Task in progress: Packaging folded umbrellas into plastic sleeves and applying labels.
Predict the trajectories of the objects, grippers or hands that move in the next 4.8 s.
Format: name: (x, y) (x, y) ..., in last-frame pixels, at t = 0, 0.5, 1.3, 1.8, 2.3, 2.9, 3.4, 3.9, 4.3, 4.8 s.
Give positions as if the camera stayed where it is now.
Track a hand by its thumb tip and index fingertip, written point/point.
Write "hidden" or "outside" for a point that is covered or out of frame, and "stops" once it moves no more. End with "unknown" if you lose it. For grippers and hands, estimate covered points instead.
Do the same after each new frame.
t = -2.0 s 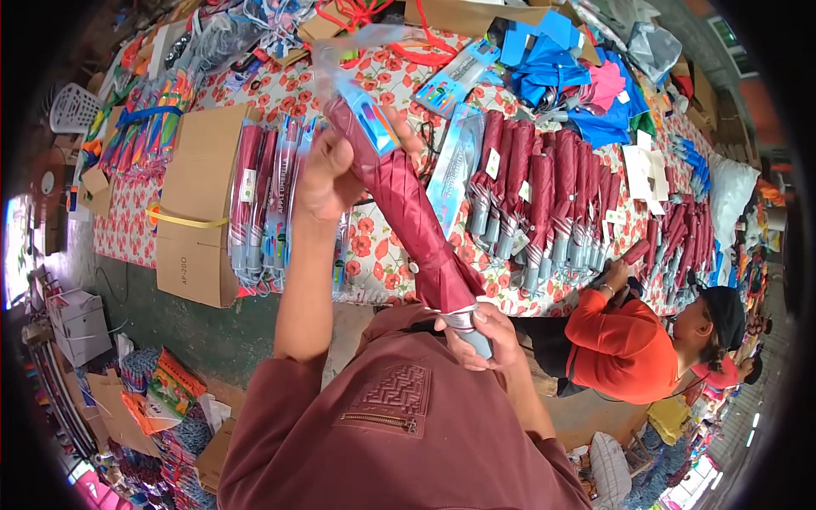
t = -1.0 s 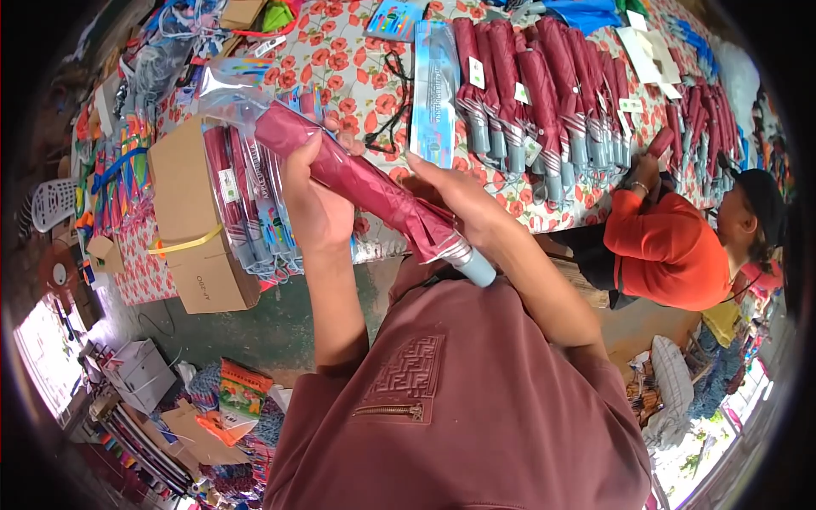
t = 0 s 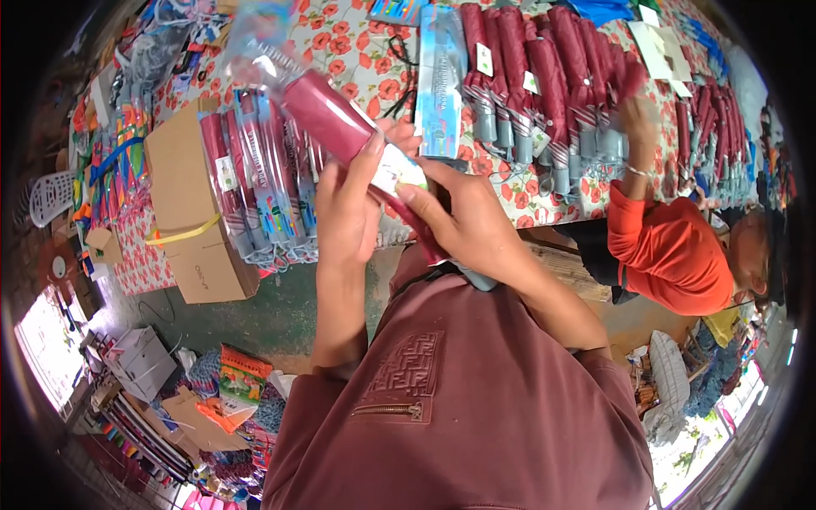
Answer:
maroon folded umbrella: (376, 166) (360, 175) (330, 157) (328, 149) (261, 136) (293, 156) stops
clear plastic sleeve with blue print: (310, 99) (293, 134) (294, 141) (304, 138) (257, 130) (293, 153) stops
clear plastic sleeve with blue print: (440, 80) (440, 80) (440, 80) (440, 80) (440, 80) (440, 80) (441, 78) (440, 73) (446, 74) (460, 70)
left hand: (372, 132)/(385, 118) (353, 145)/(356, 120) (355, 146)/(343, 124) (369, 148)/(367, 130) (307, 182)/(278, 166) (370, 155)/(370, 151) (417, 139)/(415, 141) (406, 136)/(407, 131) (411, 137)/(411, 135) (420, 124)/(425, 118)
right hand: (419, 194)/(414, 179) (406, 216)/(410, 198) (429, 224)/(446, 202) (446, 247)/(437, 224) (429, 236)/(426, 214) (438, 234)/(437, 214) (455, 218)/(456, 199) (482, 154)/(486, 144) (459, 176)/(462, 167) (484, 144)/(493, 127)

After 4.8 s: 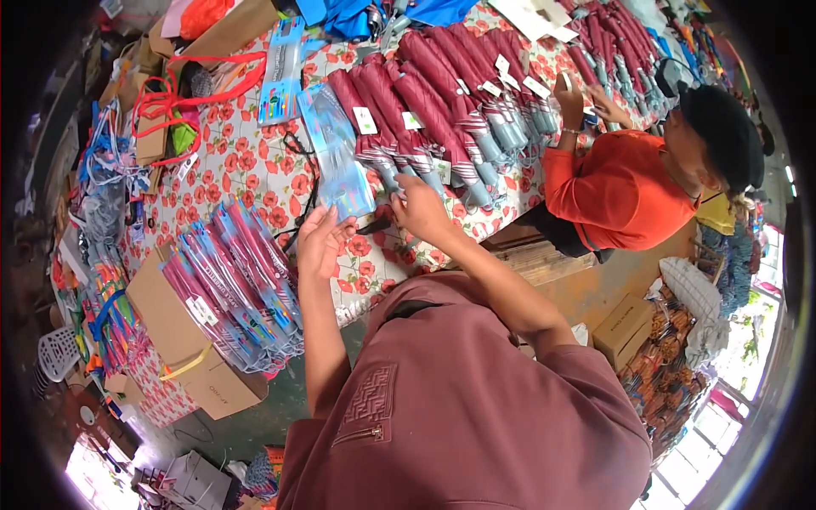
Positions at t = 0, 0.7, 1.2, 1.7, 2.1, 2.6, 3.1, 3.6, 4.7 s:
maroon folded umbrella: (360, 127) (359, 131) (377, 160) (337, 247) (336, 237) (324, 241) (317, 273) (314, 295) (285, 278)
clear plastic sleeve with blue print: (337, 156) (320, 229) (255, 240) (220, 198) (177, 214) (184, 246) (234, 221) (184, 201) (219, 261)
left hand: (332, 212)/(336, 203) (305, 250)/(303, 232) (203, 252)/(209, 242) (149, 228)/(157, 210) (149, 259)/(158, 249) (183, 251)/(182, 253) (211, 238)/(186, 217) (209, 261)/(197, 205) (249, 260)/(259, 239)
right hand: (395, 199)/(398, 180) (367, 187)/(382, 177) (446, 265)/(448, 248) (481, 284)/(476, 257) (478, 272)/(472, 242) (462, 277)/(458, 247) (435, 298)/(430, 269) (432, 319)/(422, 321) (376, 302)/(375, 291)

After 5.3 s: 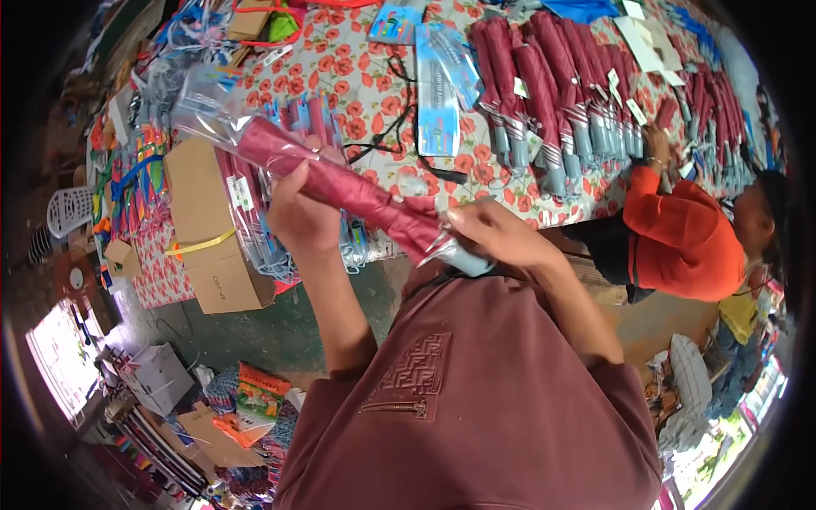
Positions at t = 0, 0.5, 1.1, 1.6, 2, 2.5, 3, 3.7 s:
maroon folded umbrella: (357, 194) (370, 194) (375, 195) (377, 175) (374, 176) (331, 173) (293, 186) (331, 177)
clear plastic sleeve with blue print: (261, 140) (278, 133) (290, 139) (311, 113) (309, 111) (264, 153) (227, 157) (304, 166)
left hand: (295, 169)/(304, 136) (320, 161)/(328, 133) (317, 151)/(333, 140) (370, 152)/(384, 134) (386, 165)/(388, 139) (325, 169)/(331, 146) (282, 194)/(314, 143) (334, 180)/(337, 152)
right hand: (449, 226)/(447, 240) (428, 166)/(413, 177) (413, 202)/(403, 175) (412, 208)/(404, 190) (413, 204)/(404, 194) (431, 238)/(436, 221) (419, 266)/(422, 291) (424, 241)/(442, 217)

